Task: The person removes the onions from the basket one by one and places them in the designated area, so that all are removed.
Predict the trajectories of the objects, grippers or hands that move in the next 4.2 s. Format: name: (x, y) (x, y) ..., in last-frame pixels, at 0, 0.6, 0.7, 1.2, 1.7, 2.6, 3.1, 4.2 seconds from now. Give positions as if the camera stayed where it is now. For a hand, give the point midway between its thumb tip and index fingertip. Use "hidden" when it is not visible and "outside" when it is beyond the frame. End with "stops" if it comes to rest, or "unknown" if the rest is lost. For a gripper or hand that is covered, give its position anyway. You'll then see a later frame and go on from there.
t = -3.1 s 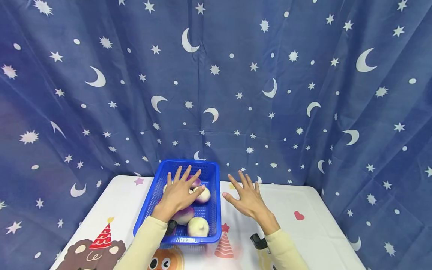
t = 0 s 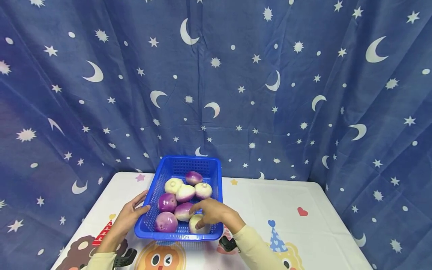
white onion with purple base: (198, 224) (199, 224) (198, 224) (196, 224) (196, 216) (215, 199) (227, 194) (240, 186)
right hand: (192, 222) (195, 227) (195, 227) (193, 224) (193, 214) (214, 194) (227, 190) (242, 180)

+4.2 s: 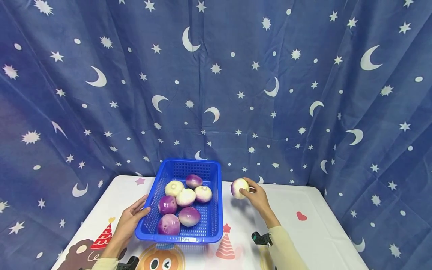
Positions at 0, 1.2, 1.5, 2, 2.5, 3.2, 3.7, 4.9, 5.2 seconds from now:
right hand: (241, 184) (238, 187) (239, 186) (243, 181) (240, 181) (232, 186) (219, 192) (188, 188) (186, 191)

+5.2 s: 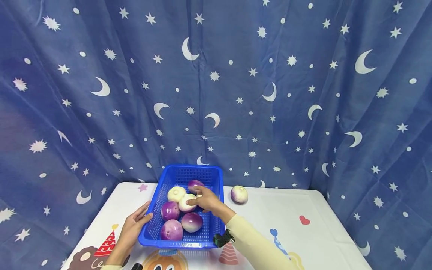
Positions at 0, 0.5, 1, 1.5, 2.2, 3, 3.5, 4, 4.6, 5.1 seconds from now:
white onion with pale purple tint: (188, 203) (188, 203) (188, 203) (188, 202) (185, 194) (197, 195) (212, 194) (227, 195) (247, 194) (257, 192)
right hand: (187, 196) (187, 199) (185, 202) (185, 202) (184, 194) (196, 195) (212, 194) (227, 195) (247, 192) (258, 192)

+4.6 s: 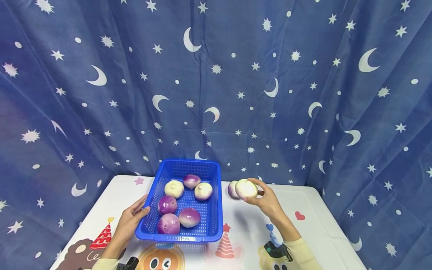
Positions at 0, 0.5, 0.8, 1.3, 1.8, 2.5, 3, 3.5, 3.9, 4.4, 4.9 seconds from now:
white onion with pale purple tint: (246, 190) (256, 188) (257, 188) (257, 186) (255, 190) stops
right hand: (245, 189) (256, 189) (257, 187) (257, 185) (256, 188) (255, 188) (260, 188) (261, 186) (255, 181) (241, 181) (223, 180)

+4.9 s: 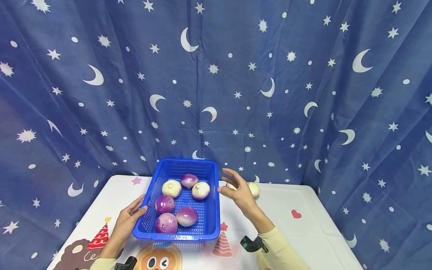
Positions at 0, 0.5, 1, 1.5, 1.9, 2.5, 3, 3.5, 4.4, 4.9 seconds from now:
purple onion with white side: (186, 217) (186, 217) (186, 217) (186, 217) (186, 217) (186, 217) (187, 216) (186, 216) (184, 208) (189, 201)
right hand: (220, 179) (203, 182) (186, 190) (174, 192) (172, 198) (177, 204) (180, 211) (180, 214) (180, 204) (187, 197)

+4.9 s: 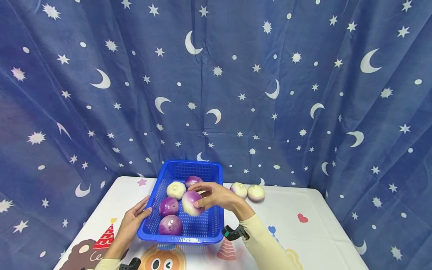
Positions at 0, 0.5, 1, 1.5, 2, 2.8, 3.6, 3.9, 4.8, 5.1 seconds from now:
purple onion with white side: (193, 203) (206, 200) (227, 197) (254, 193) (268, 194) (276, 196) (277, 195) (273, 194) stops
right hand: (191, 198) (205, 196) (228, 192) (256, 189) (270, 190) (277, 190) (277, 190) (276, 191) (283, 188) (281, 189)

